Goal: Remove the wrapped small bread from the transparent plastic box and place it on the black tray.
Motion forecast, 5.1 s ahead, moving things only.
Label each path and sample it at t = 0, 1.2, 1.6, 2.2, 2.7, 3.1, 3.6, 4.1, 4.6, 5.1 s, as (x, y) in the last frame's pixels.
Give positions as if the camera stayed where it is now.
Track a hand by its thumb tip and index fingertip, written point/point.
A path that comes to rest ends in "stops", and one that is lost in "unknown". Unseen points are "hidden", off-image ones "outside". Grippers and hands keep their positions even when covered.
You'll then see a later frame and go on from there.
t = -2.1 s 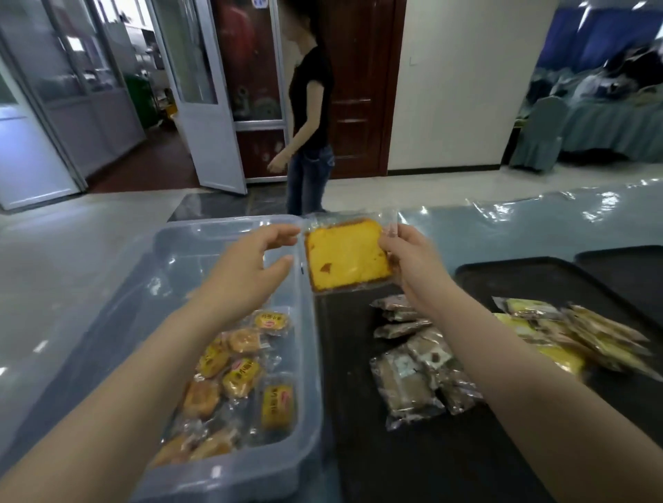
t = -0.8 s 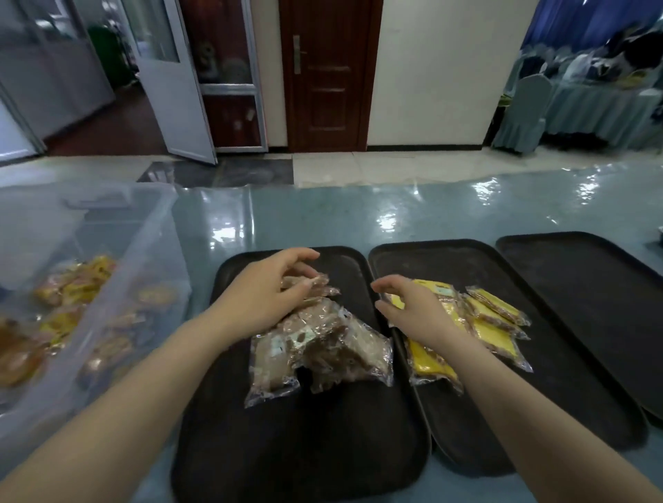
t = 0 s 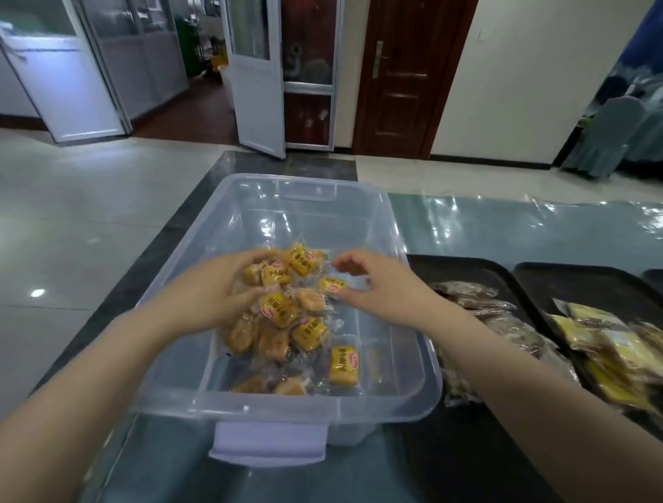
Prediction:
bunch of wrapped small breads: (306, 342) (299, 335) (297, 351) (309, 294) (324, 265) (326, 266) (328, 267) (326, 270) (328, 237) (406, 180)
bunch of wrapped small breads: (251, 337) (251, 337) (251, 337) (251, 337) (257, 348) (256, 347) (260, 347) (263, 319) (275, 276) (316, 237)
left hand: (272, 290)/(282, 251) (233, 283)/(241, 268) (238, 286)/(248, 266) (236, 286)/(245, 271) (253, 327)/(264, 287) (254, 357)/(275, 300) (256, 349)/(272, 323) (267, 319)/(266, 300) (272, 267)/(265, 252) (340, 235)/(306, 218)
right hand: (331, 292)/(326, 261) (287, 357)/(282, 297) (288, 385)/(276, 321) (308, 300)/(295, 270) (318, 268)/(316, 243) (325, 265)/(319, 241) (326, 265)/(321, 243) (326, 269)/(320, 246) (321, 242)/(319, 218) (376, 197)/(397, 154)

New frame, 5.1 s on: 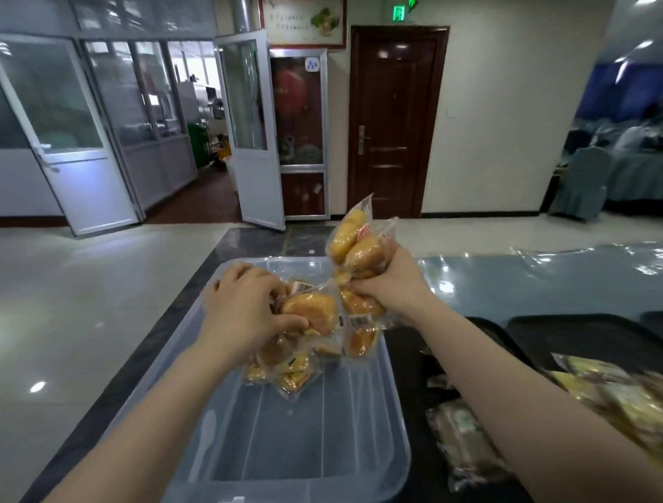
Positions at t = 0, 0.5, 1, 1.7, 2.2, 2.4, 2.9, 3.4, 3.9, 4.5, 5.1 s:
bunch of wrapped small breads: (363, 268) outside outside outside outside outside outside stops
bunch of wrapped small breads: (295, 319) (573, 334) outside outside outside outside outside stops
left hand: (310, 322)/(279, 309) (586, 336)/(546, 324) outside outside outside outside outside (660, 415)/outside (371, 485)/(372, 442) (202, 406)/(196, 367) (272, 323)/(273, 287)
right hand: (341, 283)/(356, 244) (649, 318)/(650, 267) outside outside outside outside outside outside (452, 405)/(443, 376) (312, 363)/(310, 323) (304, 339)/(311, 319)

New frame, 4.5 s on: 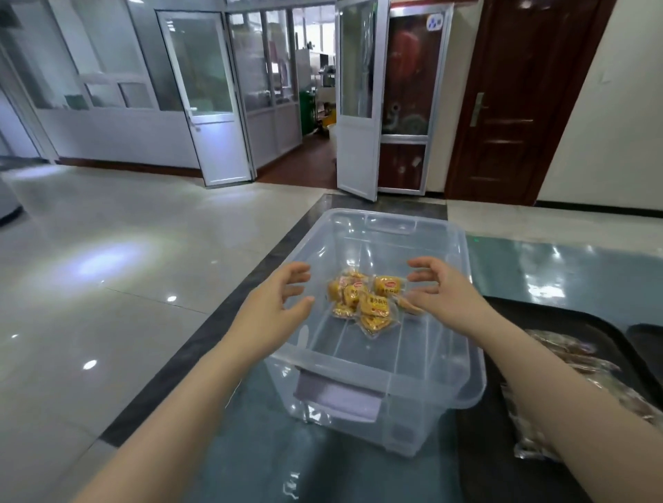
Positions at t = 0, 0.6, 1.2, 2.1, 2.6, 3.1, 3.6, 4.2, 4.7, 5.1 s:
bunch of wrapped small breads: (348, 294) (348, 294) (354, 292) (355, 306) (357, 305) (357, 281) (350, 234) (448, 287) outside outside
bunch of wrapped small breads: (390, 294) (390, 294) (393, 297) (396, 309) (396, 313) (396, 287) (414, 218) (612, 302) outside outside
left hand: (317, 297)/(317, 266) (365, 265)/(369, 235) (357, 319)/(374, 275) (360, 326)/(374, 290) (353, 303)/(367, 294) (353, 281)/(365, 266) (344, 246)/(356, 214) (422, 310)/(453, 263) outside outside
right hand: (403, 294)/(405, 261) (390, 287)/(398, 273) (362, 335)/(369, 285) (371, 339)/(377, 290) (391, 327)/(387, 306) (389, 301)/(387, 279) (402, 249)/(403, 214) (564, 331)/(603, 281) outside outside

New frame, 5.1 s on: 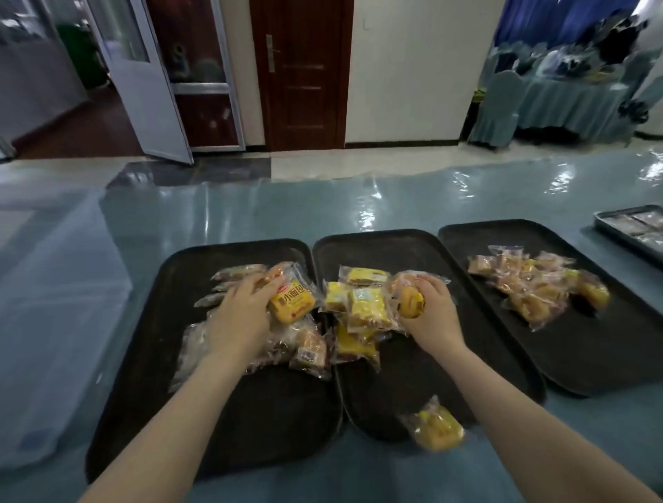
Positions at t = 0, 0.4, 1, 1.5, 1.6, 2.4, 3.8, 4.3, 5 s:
bunch of wrapped small breads: (286, 294) (332, 301) (506, 293) (573, 322) (583, 327) (562, 329) stops
bunch of wrapped small breads: (412, 296) (441, 316) (579, 311) (625, 321) (626, 324) (617, 329) stops
small bread in yellow-label wrapper: (436, 427) (436, 427) (436, 427) (436, 427) (436, 427) (436, 427) (485, 397) (546, 356) (623, 285)
small bread in clear barcode wrapper: (310, 349) (310, 349) (310, 349) (310, 349) (310, 349) (310, 349) (314, 348) (406, 328) (564, 296)
left hand: (272, 310)/(280, 272) (314, 307)/(328, 280) (491, 296)/(503, 272) (573, 334)/(574, 300) (583, 345)/(578, 305) (435, 370)/(422, 340) (313, 356)/(304, 364) (404, 331)/(386, 329) (553, 308)/(527, 292)
right hand: (398, 313)/(406, 277) (425, 331)/(438, 299) (565, 329)/(572, 304) (602, 337)/(605, 310) (605, 342)/(607, 313) (517, 374)/(512, 344) (481, 398)/(496, 386) (535, 353)/(545, 343) (615, 300)/(623, 279)

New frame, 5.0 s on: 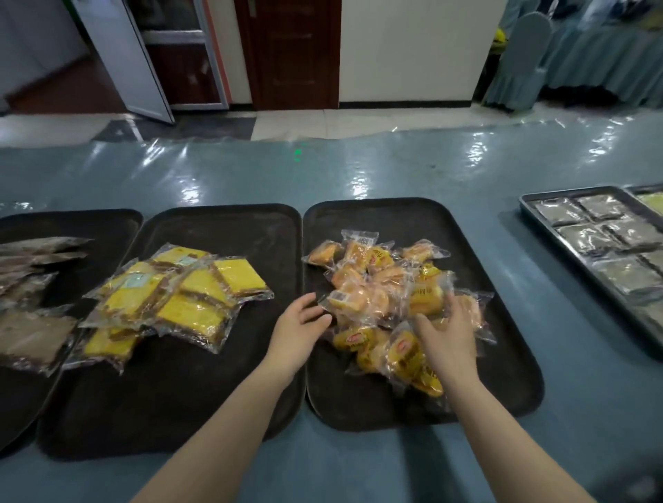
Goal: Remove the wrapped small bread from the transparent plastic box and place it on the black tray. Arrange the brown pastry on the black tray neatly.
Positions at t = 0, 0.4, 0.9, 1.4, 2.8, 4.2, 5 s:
wrapped brown square pastry: (41, 246) (41, 246) (41, 246) (41, 246) (17, 236) stops
wrapped brown square pastry: (41, 259) (41, 259) (41, 259) (41, 259) (41, 259) (64, 231) (97, 232)
left hand: (328, 317)/(316, 294) (236, 324)/(234, 305) outside outside outside outside outside
right hand: (416, 313)/(444, 287) (322, 309)/(320, 283) (42, 338)/(35, 322) outside (42, 230)/(61, 214) (60, 202)/(69, 210) (77, 245)/(69, 226)

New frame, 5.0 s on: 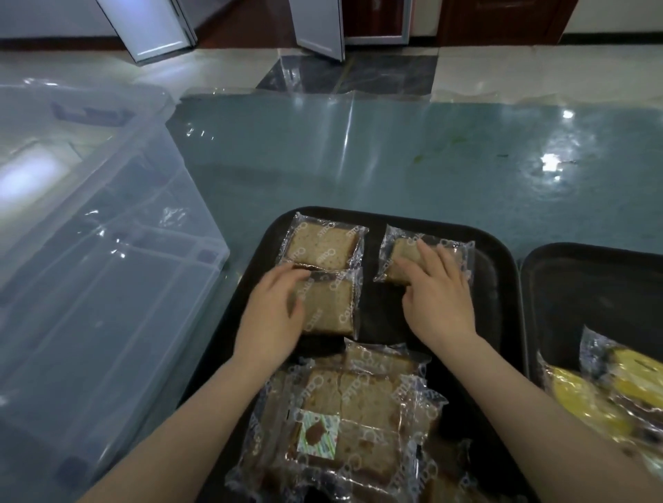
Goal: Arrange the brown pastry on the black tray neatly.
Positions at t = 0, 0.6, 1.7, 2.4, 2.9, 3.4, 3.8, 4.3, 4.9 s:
wrapped brown square pastry: (323, 303) (310, 299) (295, 303) (295, 303) (295, 303) (307, 298) (310, 295) (311, 291) (302, 303)
wrapped brown square pastry: (352, 423) (352, 423) (376, 457) (391, 397) (396, 345) (408, 318) (408, 310) (415, 316) (421, 339)
wrapped brown square pastry: (383, 362) (383, 362) (383, 362) (383, 362) (383, 362) (383, 362) (383, 362) (383, 362) (412, 396)
left hand: (304, 293)/(308, 262) (307, 326)/(316, 280) outside/(267, 420) (405, 427)/(406, 377) (356, 341)/(367, 330) (329, 308)/(320, 260) (352, 294)/(340, 247) (343, 302)/(328, 251) (264, 465)/(255, 390)
right hand: (411, 286)/(398, 251) (373, 325)/(371, 294) (392, 446)/(407, 417) (411, 426)/(388, 398) (424, 367)/(433, 322) (425, 316)/(431, 272) (392, 285)/(403, 251) (405, 293)/(418, 257) (416, 419)/(398, 379)

